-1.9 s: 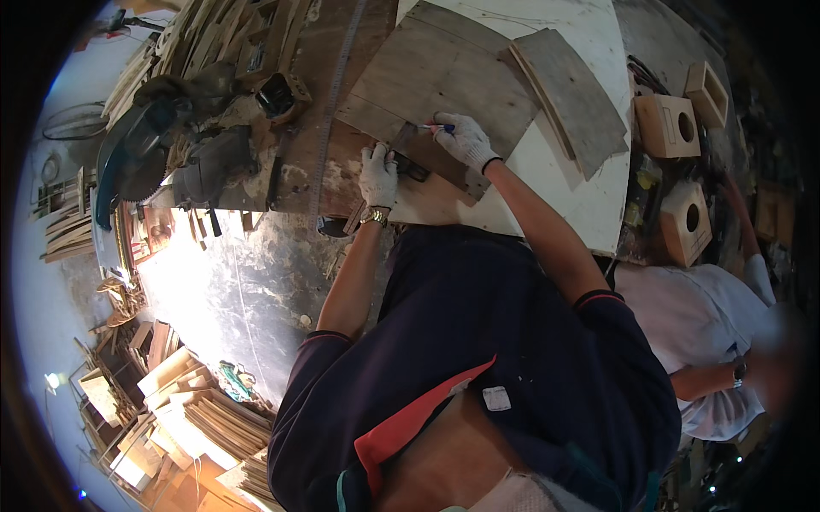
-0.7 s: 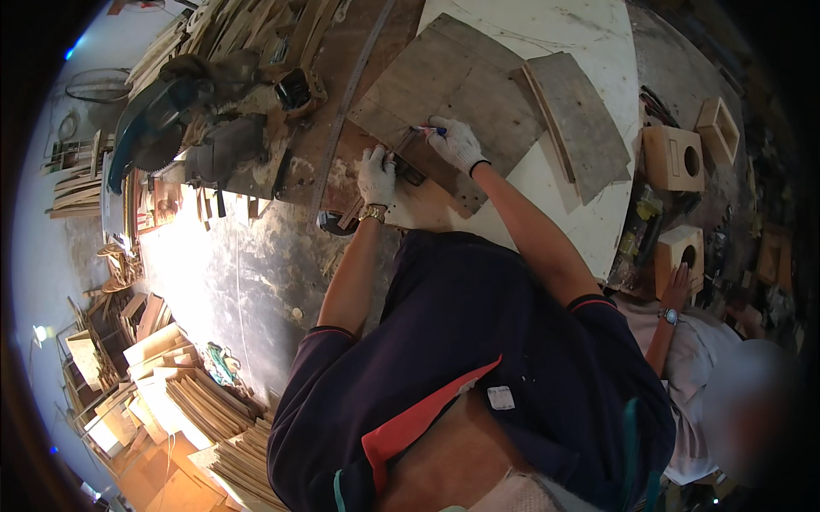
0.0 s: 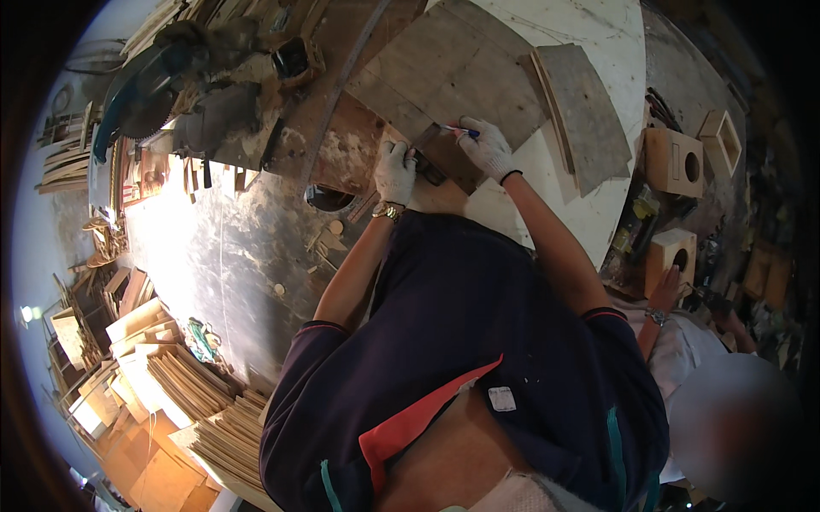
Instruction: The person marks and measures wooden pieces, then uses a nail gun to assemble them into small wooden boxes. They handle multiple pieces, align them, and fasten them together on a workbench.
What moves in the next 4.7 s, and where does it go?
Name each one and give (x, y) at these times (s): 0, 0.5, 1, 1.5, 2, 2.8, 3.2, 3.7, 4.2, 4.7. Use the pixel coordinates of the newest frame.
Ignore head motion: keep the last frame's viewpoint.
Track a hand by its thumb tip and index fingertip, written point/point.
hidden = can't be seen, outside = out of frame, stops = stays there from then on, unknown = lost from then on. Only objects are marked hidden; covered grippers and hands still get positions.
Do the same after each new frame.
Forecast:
large gray plywood panel: (448, 83) (448, 83) (448, 83) (448, 83) (448, 83) (448, 83) (452, 84) (455, 96) (485, 109) (484, 115)
metal combination square: (422, 163) (440, 179) (459, 195) (471, 206) (473, 210) (362, 155) (350, 81) (357, 106) (423, 209) (376, 116)
blue marker pen: (463, 131) (483, 149) (504, 165) (514, 175) (518, 181) (513, 188) (471, 201) (485, 200) (591, 144) (526, 202)
left hand: (412, 150)/(405, 152) (433, 168)/(427, 168) (451, 184)/(445, 182) (464, 194)/(457, 194) (467, 200)/(460, 198) (352, 134)/(362, 151) (352, 57)/(352, 70) (376, 88)/(363, 105) (440, 191)/(428, 211) (376, 88)/(367, 98)
right hand: (456, 132)/(455, 127) (478, 150)/(474, 145) (497, 167)/(495, 162) (508, 176)/(504, 171) (512, 181)/(507, 177) (511, 187)/(500, 196) (465, 202)/(465, 217) (482, 191)/(470, 203) (583, 140)/(572, 153) (516, 195)/(527, 194)

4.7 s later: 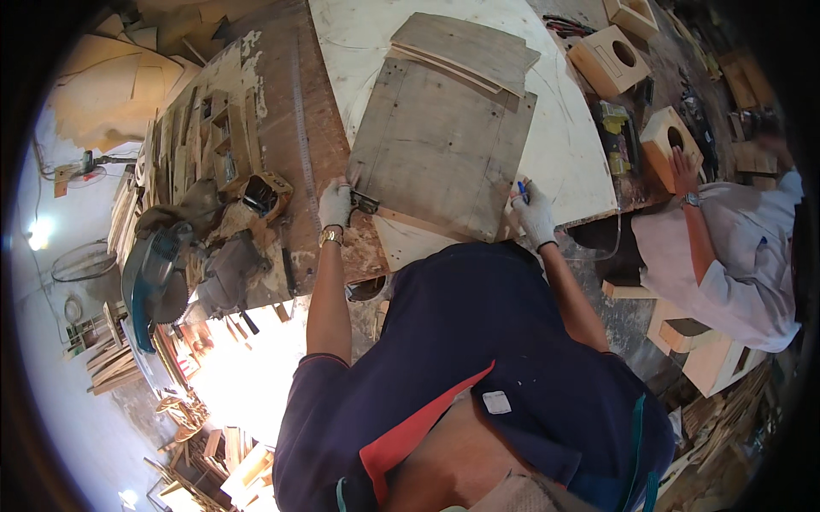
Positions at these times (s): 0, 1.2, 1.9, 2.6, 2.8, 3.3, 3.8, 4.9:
large gray plywood panel: (438, 147) (452, 161) (461, 179) stops
medium plywood board: (448, 72) (448, 72) (448, 72) (448, 72) (448, 72) (460, 69) (417, 80) (418, 158)
metal combination square: (359, 200) (337, 200) stops
blue marker pen: (523, 192) (507, 165) (432, 163) (443, 186) (444, 187) (544, 85) (500, 144) (455, 155)
left hand: (343, 178)/(342, 189) (329, 207)/(317, 190) (370, 189)/(388, 187) (427, 214)/(416, 211) (426, 215)/(411, 207) (413, 228)/(391, 209) (372, 236)/(337, 219) (396, 247)/(385, 259)
right hand: (511, 192)/(520, 184) (502, 170)/(501, 167) (428, 160)/(424, 162) (442, 171)/(439, 181) (446, 172)/(441, 184) (524, 81)/(525, 88) (479, 94)/(488, 108) (446, 157)/(450, 137)

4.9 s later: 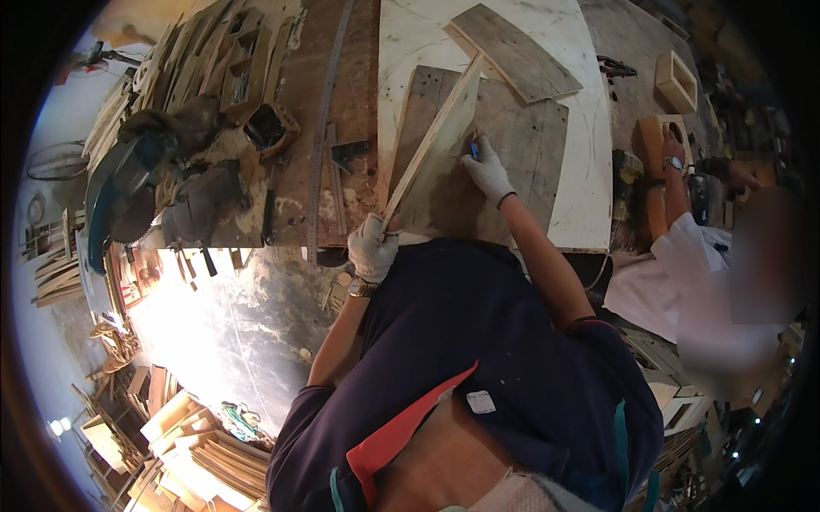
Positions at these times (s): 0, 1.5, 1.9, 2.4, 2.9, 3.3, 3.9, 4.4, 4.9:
medium plywood board: (438, 141) (420, 138) (414, 140) (438, 140) (467, 134) (458, 133) stops
blue marker pen: (474, 150) (455, 89) (446, 90) (459, 91) (479, 112) (494, 129) stops
left hand: (397, 222)/(382, 231) (415, 215)/(402, 196) (412, 215)/(401, 197) (414, 215)/(409, 201) (431, 215)/(428, 203) stops
right hand: (467, 149)/(474, 132) (445, 103)/(444, 79) (442, 102)/(438, 81) (445, 100)/(449, 82) (470, 94)/(470, 86) stops

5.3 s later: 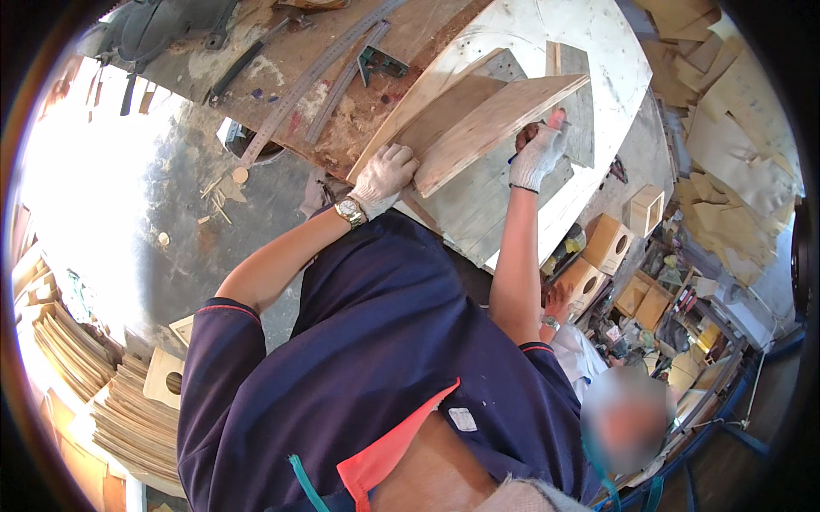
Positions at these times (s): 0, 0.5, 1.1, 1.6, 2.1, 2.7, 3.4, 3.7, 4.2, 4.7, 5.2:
medium plywood board: (489, 128) (489, 134) (489, 135) (491, 134) (489, 130) (523, 91) (492, 107) (494, 107) (491, 106) (531, 145) (522, 145)
blue marker pen: (519, 138) (536, 128) (537, 131) (536, 133) (528, 127) (502, 106) (492, 196) (494, 198) (495, 197) (504, 206) (506, 223)
left hand: (407, 182)/(414, 165) (402, 178)/(405, 166) (403, 177)/(408, 169) (402, 178)/(406, 170) (405, 172)/(415, 151) (442, 153)/(456, 118) (439, 144)/(443, 115) (443, 142)/(446, 109) (441, 145)/(448, 116) (516, 148)/(508, 117) (361, 63)/(322, 50)
right hand: (549, 111)/(551, 109) (518, 118)/(525, 113) (521, 119)/(526, 117) (518, 123)/(529, 113) (514, 119)/(521, 112) (496, 98)/(513, 100) (490, 195)/(501, 195) (494, 195)/(502, 197) (492, 195)/(503, 196) (505, 203)/(521, 202) (504, 214)/(517, 209)

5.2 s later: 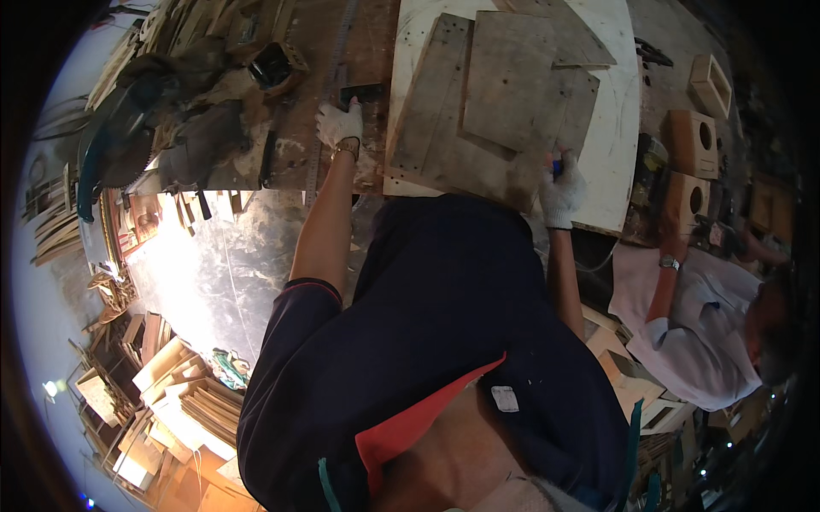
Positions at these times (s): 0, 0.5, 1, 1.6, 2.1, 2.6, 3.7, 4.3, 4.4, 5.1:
metal combination square: (355, 97) (349, 134) (416, 193) (420, 198) (417, 196) (418, 196) (435, 182) stops
blue marker pen: (556, 166) (510, 150) (475, 171) (480, 152) (480, 150) (478, 153) (454, 170) stops
left hand: (357, 101)/(325, 109) (350, 137)/(340, 140) (412, 200)/(404, 202) (416, 202)/(409, 190) (413, 202)/(409, 176) (416, 201)/(410, 177) (426, 193)/(425, 193) (426, 194)/(423, 203) stops
right hand: (547, 158)/(559, 147) (495, 144)/(501, 129) (467, 174)/(471, 167) (467, 157)/(473, 166) (467, 157)/(470, 164) (463, 165)/(467, 168) (440, 197)/(449, 194) stops

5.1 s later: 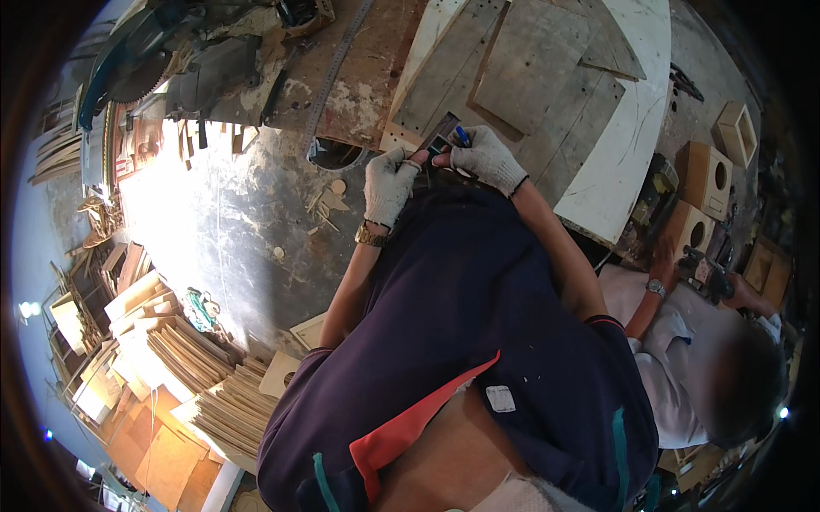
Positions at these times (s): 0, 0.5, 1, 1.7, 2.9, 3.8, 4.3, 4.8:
metal combination square: (436, 147) (437, 153) (426, 164) (445, 174) (425, 159) (428, 147) (436, 153) (467, 171)
blue marker pen: (461, 136) (458, 146) (477, 134) (467, 129) (521, 132) (458, 112) (467, 121) (502, 142)
left hand: (424, 154)/(416, 168) (426, 160)/(420, 172) (422, 168)/(411, 168) (430, 154)/(428, 153) (417, 154)/(410, 154) (420, 139)/(408, 150) (428, 145)/(415, 156) (460, 164)/(447, 175)
right hand: (436, 160)/(449, 157) (439, 170)/(449, 168) (459, 143)/(462, 145) (459, 126)/(455, 137) (519, 122)/(513, 127) (454, 116)/(451, 112) (466, 125)/(463, 120) (501, 147)/(497, 143)

